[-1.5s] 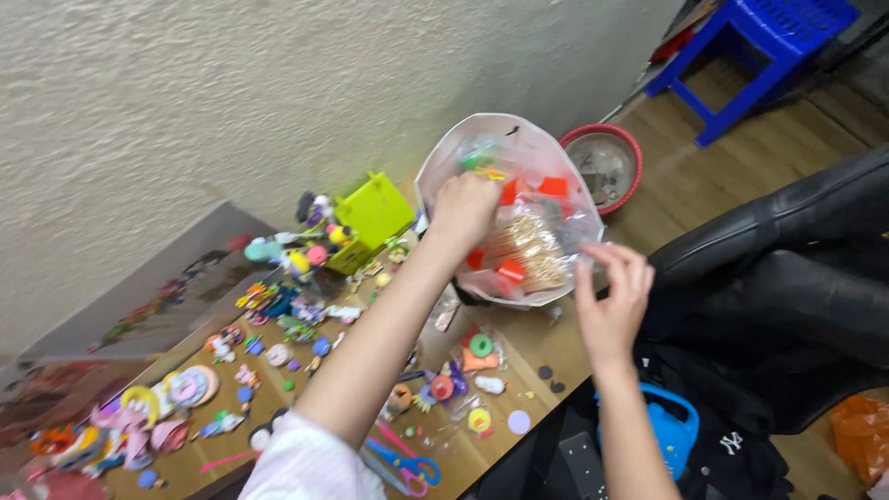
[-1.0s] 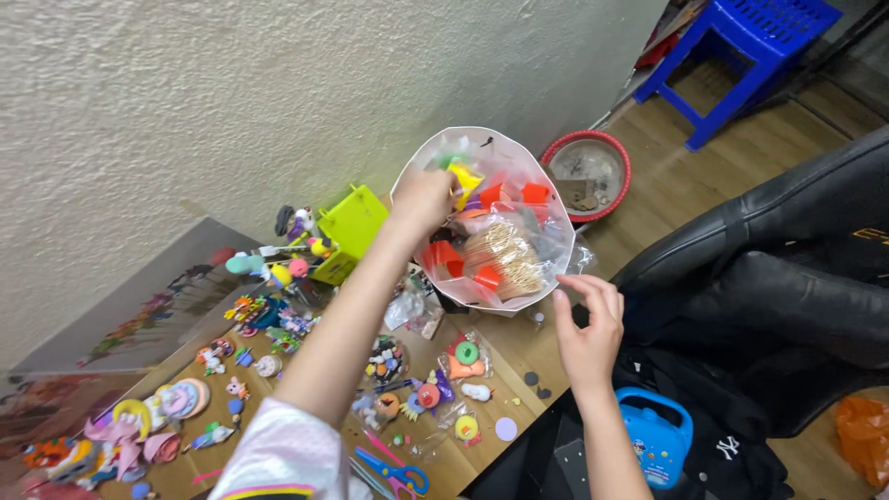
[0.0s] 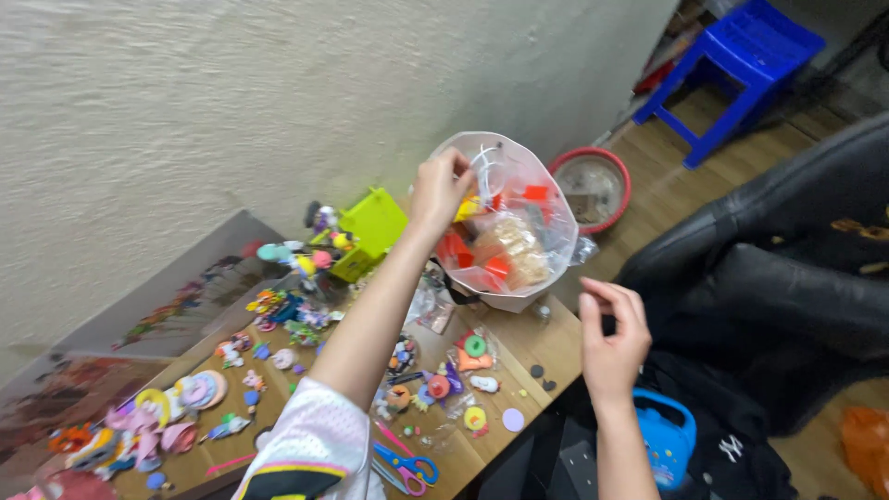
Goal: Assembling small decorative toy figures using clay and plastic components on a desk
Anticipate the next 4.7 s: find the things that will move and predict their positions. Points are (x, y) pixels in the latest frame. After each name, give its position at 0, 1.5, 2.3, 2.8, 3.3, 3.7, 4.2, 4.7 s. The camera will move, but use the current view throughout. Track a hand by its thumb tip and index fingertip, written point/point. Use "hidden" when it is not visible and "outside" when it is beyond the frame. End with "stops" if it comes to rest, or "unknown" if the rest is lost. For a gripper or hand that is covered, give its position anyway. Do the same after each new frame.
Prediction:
looped white cord: (483, 172) (469, 197) (469, 197) hidden hidden hidden hidden hidden
left hand: (469, 178)/(467, 172) (541, 276)/(553, 215) (300, 425)/(282, 378) outside outside outside outside outside
right hand: (591, 296)/(590, 283) (574, 274)/(590, 250) (374, 346)/(384, 324) outside outside outside outside outside

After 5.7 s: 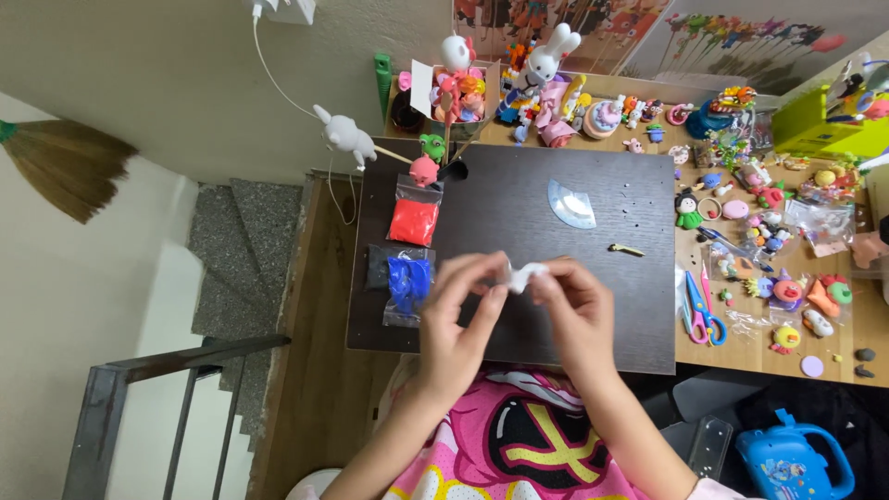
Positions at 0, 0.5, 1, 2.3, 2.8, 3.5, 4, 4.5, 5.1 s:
white clay piece: (524, 276) (493, 287) (453, 284) (400, 230) stops
small bag of green clay: outside outside outside outside outside outside outside outside (480, 261)
left hand: (505, 287)/(498, 255) (489, 290)/(482, 256) (441, 291)/(453, 258) (406, 230)/(404, 225) (579, 279)/(578, 274) outside outside outside (480, 277)/(480, 273)
right hand: (536, 274)/(528, 275) (503, 288)/(499, 268) (453, 290)/(451, 270) (559, 268)/(566, 240) (745, 300)/(752, 306) outside outside outside (536, 257)/(521, 242)

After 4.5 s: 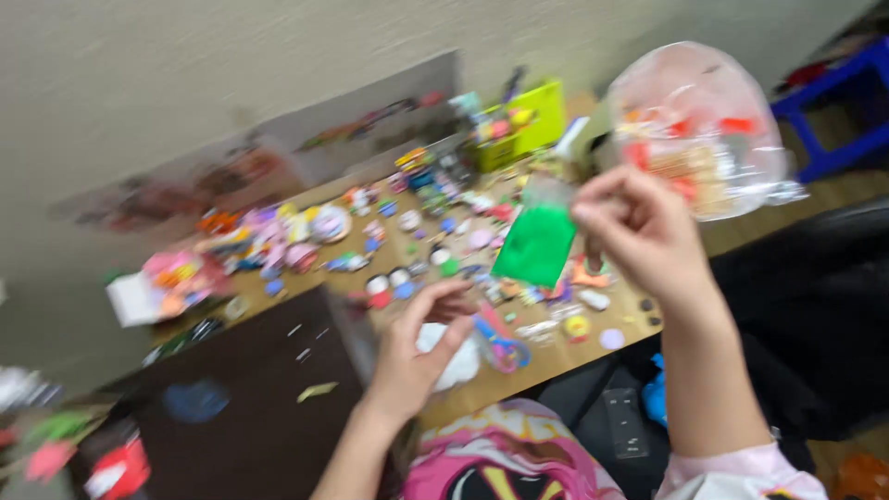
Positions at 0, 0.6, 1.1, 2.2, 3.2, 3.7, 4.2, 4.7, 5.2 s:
small bag of green clay: (536, 242) outside outside outside outside outside outside outside outside
left hand: (468, 325)/(468, 294) outside outside outside outside outside outside outside outside
right hand: (576, 214)/(583, 211) (143, 480)/(143, 461) (160, 480)/(161, 481) (230, 495)/(232, 483) outside outside outside outside outside

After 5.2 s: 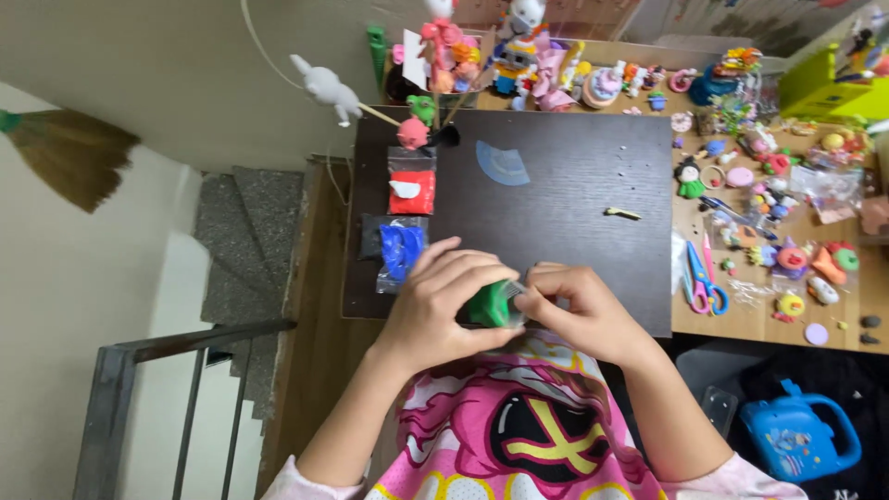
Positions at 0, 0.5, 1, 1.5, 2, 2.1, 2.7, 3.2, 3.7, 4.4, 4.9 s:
small bag of green clay: (493, 304) (526, 274) (601, 266) (708, 250) (773, 245) (776, 247) (668, 251) (607, 261) (599, 270) (572, 251) (553, 250)
left hand: (518, 328)/(515, 274) (546, 294)/(551, 252) (632, 292)/(610, 229) (729, 264)/(717, 212) (773, 264)/(772, 223) (780, 260)/(773, 228) (672, 272)/(667, 244) (604, 276)/(587, 240) (598, 285)/(578, 251) (577, 266)/(568, 232) (577, 262)/(577, 214)
right hand: (514, 302)/(546, 324) (546, 293)/(551, 287) (622, 221)/(627, 199) (751, 235)/(755, 222) (804, 242)/(797, 224) (806, 249)/(802, 232) (692, 256)/(700, 249) (659, 270)/(655, 269) (685, 292)/(675, 301) (656, 242)/(617, 247) (597, 269)/(582, 243)

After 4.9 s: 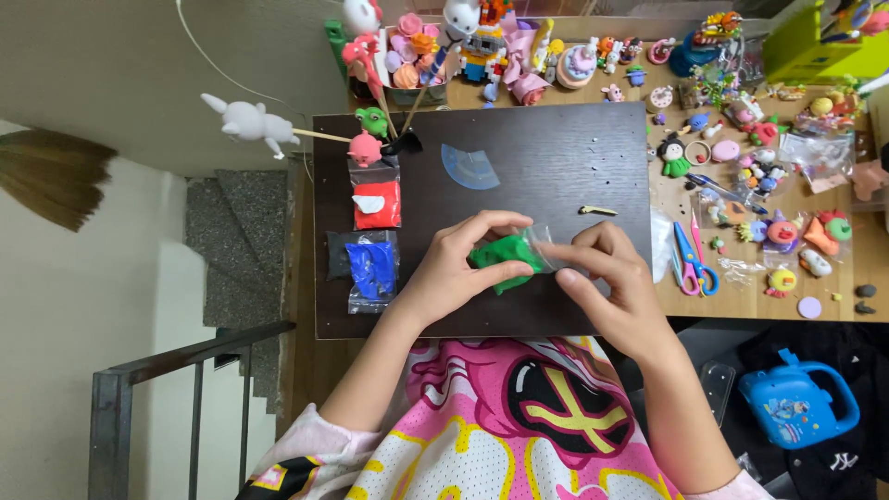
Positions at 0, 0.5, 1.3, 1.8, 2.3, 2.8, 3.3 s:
small bag of green clay: (508, 258) (484, 246) (507, 267) (513, 240) (524, 248) (521, 257) (516, 252)
small yellowish sculpting tool: (599, 210) (591, 211) (549, 272) (546, 219) (547, 236) (543, 238) (540, 240)
left hand: (533, 270)/(530, 221) (496, 243)/(496, 207) (535, 317)/(533, 217) (545, 273)/(538, 206) (551, 290)/(552, 211) (543, 288)/(550, 217) (535, 284)/(539, 204)
right hand: (554, 276)/(539, 249) (605, 216)/(605, 204) (555, 280)/(552, 267) (552, 220)/(554, 216) (542, 242)/(540, 234) (536, 256)/(527, 264) (552, 239)/(538, 246)

